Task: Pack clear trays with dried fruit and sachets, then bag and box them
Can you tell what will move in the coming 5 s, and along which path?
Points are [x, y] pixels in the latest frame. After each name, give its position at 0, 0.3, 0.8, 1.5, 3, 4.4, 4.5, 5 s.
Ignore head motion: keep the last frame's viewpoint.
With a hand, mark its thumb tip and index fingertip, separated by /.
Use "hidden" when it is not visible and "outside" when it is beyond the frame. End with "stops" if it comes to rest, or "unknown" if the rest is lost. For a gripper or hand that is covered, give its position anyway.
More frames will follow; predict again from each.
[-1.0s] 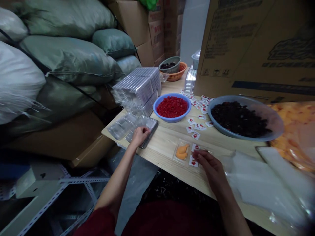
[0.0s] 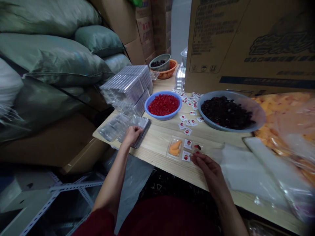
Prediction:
clear tray filled with fruit and sachets: [185, 151] [185, 151] [185, 151] [185, 151] [191, 170] [190, 152] [190, 152] [197, 157]
clear plastic tray lid: [137, 131] [137, 131] [137, 130] [171, 146] [193, 166] [193, 151] [192, 151] [200, 156]
clear plastic packaging bag: [246, 172] [246, 172] [246, 172] [246, 172] [246, 172] [242, 167] stops
left hand: [142, 130]/[141, 133] [142, 130]/[142, 133] [141, 131]/[141, 133] [156, 141]/[162, 140] [182, 167]/[182, 159] [185, 155]/[183, 147] [185, 156]/[182, 147] [194, 160]/[191, 152]
right hand: [198, 159]/[195, 156] [196, 158]/[193, 155] [195, 160]/[193, 157] [198, 156]/[197, 147] [210, 167]/[212, 157] [225, 169]/[226, 172] stops

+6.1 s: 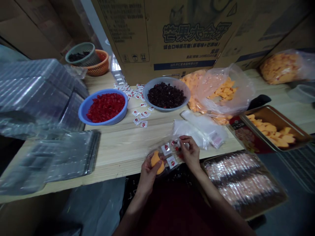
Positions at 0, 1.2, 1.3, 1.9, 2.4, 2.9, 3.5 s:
clear tray filled with fruit and sachets: [166, 156] [168, 151] [168, 150] [169, 150] [171, 144] [178, 139] [186, 135]
clear plastic tray lid: [166, 155] [168, 149] [168, 149] [169, 149] [171, 143] [178, 137] [186, 134]
clear plastic packaging bag: [187, 134] [187, 136] [187, 136] [187, 136] [178, 139] [180, 136] [190, 134]
left hand: [163, 161]/[158, 152] [163, 155]/[158, 149] [163, 155]/[158, 149] [166, 154]/[161, 148] [166, 155]/[162, 148] [169, 153]/[169, 151] [170, 150]/[173, 139]
right hand: [183, 142]/[182, 144] [188, 147]/[186, 147] [190, 148]/[187, 148] [181, 147]/[180, 145] [164, 152]/[162, 156] [167, 151]/[166, 154] [175, 145]/[173, 147]

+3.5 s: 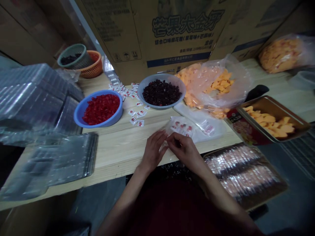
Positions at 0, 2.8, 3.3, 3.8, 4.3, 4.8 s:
clear compartment tray: hidden [21, 180] [21, 180] [24, 177] outside [136, 150]
left hand: [166, 148]/[168, 136] [113, 156]/[119, 152] [45, 169]/[40, 174] [37, 175]/[35, 173] [30, 182]/[42, 183] [112, 159]/[114, 158]

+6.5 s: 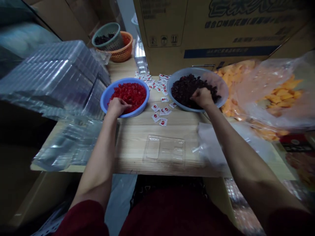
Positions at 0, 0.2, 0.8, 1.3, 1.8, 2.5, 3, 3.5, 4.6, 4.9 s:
red dried fruit piece: [129, 106] [133, 106] [176, 139] stops
dark dried fruit piece: [192, 98] [195, 115] [187, 129] [180, 140] stops
dark dried fruit piece: hidden hidden hidden hidden [197, 99] [189, 125] [182, 148] stops
small clump of red dried fruit: hidden hidden hidden hidden hidden hidden hidden [126, 101] [174, 144] [182, 159]
left hand: [130, 105]/[126, 106] [137, 108]/[137, 107] [139, 109]/[139, 107] [131, 113]/[128, 111] [131, 113]/[130, 113] [176, 151]/[174, 150] [131, 114]/[131, 112] [129, 101]/[128, 100] [171, 144]/[172, 142] [183, 162]/[187, 161]
right hand: [192, 98]/[193, 97] [191, 114]/[192, 114] [184, 139]/[180, 138] [195, 106]/[192, 105] [199, 101]/[197, 100] [184, 150]/[180, 151] [186, 124]/[183, 124] [189, 143]/[186, 143] [197, 156]/[193, 156] [186, 162]/[182, 157]

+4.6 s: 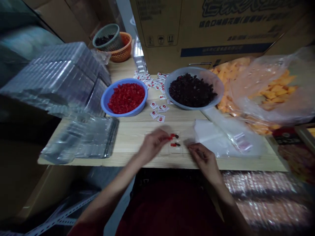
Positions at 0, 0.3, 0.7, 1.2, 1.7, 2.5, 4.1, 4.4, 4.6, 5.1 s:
small clump of red dried fruit: [170, 138] [178, 152] [177, 146] stops
white sachet with red print: hidden hidden hidden hidden [161, 118] hidden [167, 146] stops
orange mango piece: hidden hidden hidden hidden hidden hidden hidden [284, 87] [272, 105] [150, 144]
left hand: [166, 137]/[168, 136] [178, 154]/[183, 154] [133, 108]/[135, 105] [154, 114]/[153, 111] [162, 133]/[161, 137] [163, 129]/[162, 130] unknown
right hand: [191, 148]/[188, 149] [181, 155]/[177, 150] [184, 150]/[179, 148] [163, 119]/[162, 118] [165, 118]/[163, 118] [183, 142]/[179, 139] unknown

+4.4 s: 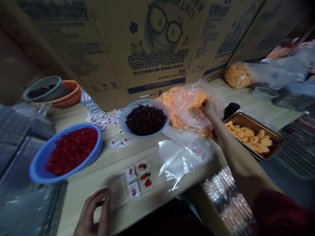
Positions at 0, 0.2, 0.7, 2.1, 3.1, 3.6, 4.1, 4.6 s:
orange mango piece: [203, 104] [198, 121] [115, 198] [122, 201] stops
orange mango piece: hidden hidden hidden hidden [87, 213] [105, 218] [83, 219] [83, 219]
left hand: [110, 198]/[109, 194] [110, 194]/[112, 189] [85, 222]/[89, 214] [118, 199]/[118, 189] [104, 197]/[113, 189] [116, 193]/[118, 188] [72, 211]/[80, 204] outside
right hand: [204, 107]/[204, 107] [195, 125]/[197, 123] [125, 198]/[117, 206] [239, 122]/[248, 126] [121, 192]/[122, 182] [125, 199]/[119, 202] [129, 218]/[122, 207] [122, 210]/[121, 213]

